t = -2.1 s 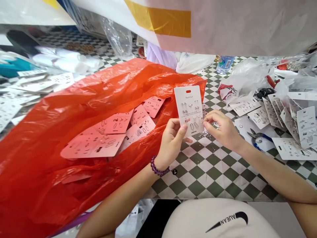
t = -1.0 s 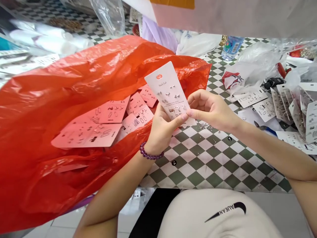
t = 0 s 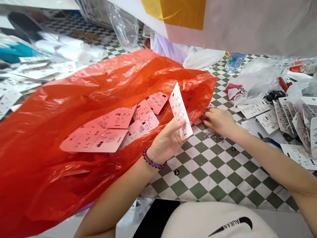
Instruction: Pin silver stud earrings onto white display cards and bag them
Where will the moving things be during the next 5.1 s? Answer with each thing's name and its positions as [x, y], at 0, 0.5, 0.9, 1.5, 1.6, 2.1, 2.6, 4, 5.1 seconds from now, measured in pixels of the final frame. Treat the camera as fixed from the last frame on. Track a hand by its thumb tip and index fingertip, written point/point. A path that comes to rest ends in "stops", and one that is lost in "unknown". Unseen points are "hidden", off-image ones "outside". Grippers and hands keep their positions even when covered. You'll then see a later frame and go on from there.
white earring display card: [180, 111] [181, 113] [182, 114] [184, 114] [185, 115] [183, 119] [184, 122] [191, 126] [195, 130]
left hand: [188, 119]/[186, 116] [188, 119]/[187, 117] [189, 120]/[189, 119] [190, 122]/[189, 120] [190, 123]/[189, 122] [189, 129]/[192, 126] [192, 137]/[194, 133] [195, 136]/[200, 133] [203, 140]/[202, 134]
right hand: [205, 119]/[206, 121] [206, 119]/[205, 122] [206, 121]/[206, 123] [206, 121]/[206, 124] [205, 121]/[205, 125] [195, 127]/[194, 129] [195, 133]/[192, 134] [197, 140]/[193, 139] [199, 144]/[200, 146]

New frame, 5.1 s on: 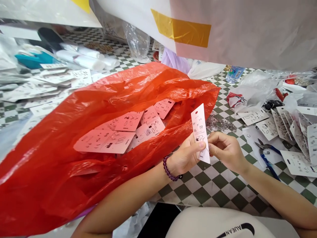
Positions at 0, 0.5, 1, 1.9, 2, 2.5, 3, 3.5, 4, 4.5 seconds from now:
white earring display card: [201, 133] [200, 122] [207, 114] [190, 106] [191, 107] [192, 108] [194, 110] stops
left hand: [208, 142]/[206, 138] [204, 134]/[199, 122] [197, 125]/[196, 123] [184, 119]/[191, 114] [184, 119]/[191, 114] [186, 119]/[192, 114] [187, 121]/[193, 116] [186, 120]/[192, 116] [187, 120]/[193, 117] [188, 122]/[193, 120]
right hand: [204, 146]/[205, 148] [212, 140]/[207, 133] [222, 134]/[219, 125] [221, 123]/[218, 125] [220, 122]/[218, 124] [219, 122]/[219, 124] [216, 122]/[214, 124] [214, 122]/[213, 124] [214, 122]/[215, 124] [211, 125]/[214, 132]

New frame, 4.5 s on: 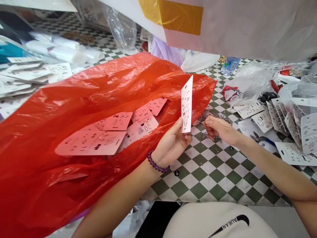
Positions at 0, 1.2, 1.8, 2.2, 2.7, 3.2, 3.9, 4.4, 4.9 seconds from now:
white earring display card: [187, 106] [192, 110] [187, 117] [190, 127] [191, 131] [191, 129] [192, 128] [192, 128] [196, 127]
left hand: [183, 118]/[187, 116] [188, 124]/[193, 120] [195, 131]/[193, 127] [197, 138]/[194, 134] [194, 139]/[195, 138] [193, 138]/[195, 138] [194, 138]/[195, 139] [194, 140]/[195, 139] [197, 139]/[198, 139]
right hand: [206, 121]/[209, 128] [201, 130]/[199, 131] [203, 132]/[202, 135] [201, 136]/[199, 141] [201, 140]/[199, 143] stops

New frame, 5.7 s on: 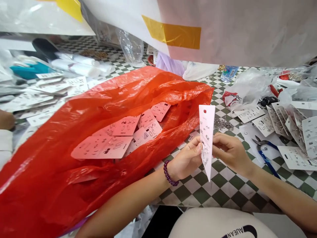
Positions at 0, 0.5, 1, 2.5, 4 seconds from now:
white earring display card: [207, 139] [209, 144] hidden [209, 175] [216, 188]
left hand: [206, 150]/[205, 143] [209, 154]/[207, 147] [198, 134]/[197, 125] [214, 160]/[208, 166] [213, 168]/[210, 171]

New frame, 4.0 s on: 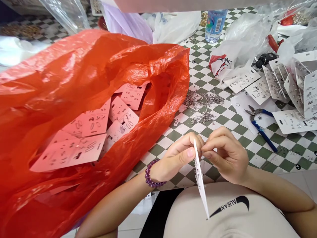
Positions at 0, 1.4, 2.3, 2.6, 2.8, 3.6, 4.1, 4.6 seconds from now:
white earring display card: [200, 177] [207, 168] [206, 166] [209, 165] [210, 165] [210, 168] [210, 173] [210, 173]
left hand: [196, 155]/[194, 157] [197, 147]/[196, 155] [199, 145]/[197, 146] [199, 145]/[197, 147] [199, 146]/[196, 149] [198, 148]/[196, 149] [202, 157]/[202, 152] [207, 159]/[202, 152]
right hand: [204, 152]/[201, 152] [204, 148]/[202, 150] [204, 146]/[204, 149] [204, 145]/[205, 147] [203, 146]/[205, 148] [200, 149]/[203, 153] [202, 154]/[207, 156] [203, 155]/[211, 161]

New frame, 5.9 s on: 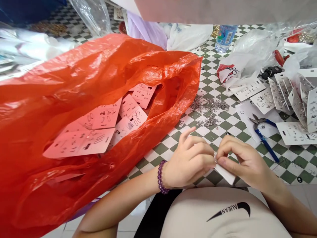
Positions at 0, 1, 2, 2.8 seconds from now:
white earring display card: [223, 172] [202, 139] [199, 141] [210, 127]
left hand: [210, 164]/[214, 168] [199, 150]/[201, 160] [193, 154]/[201, 163] [194, 131]/[191, 116]
right hand: [219, 158]/[220, 162] [235, 157]/[239, 141] [252, 159]/[254, 160] [238, 138]/[231, 146]

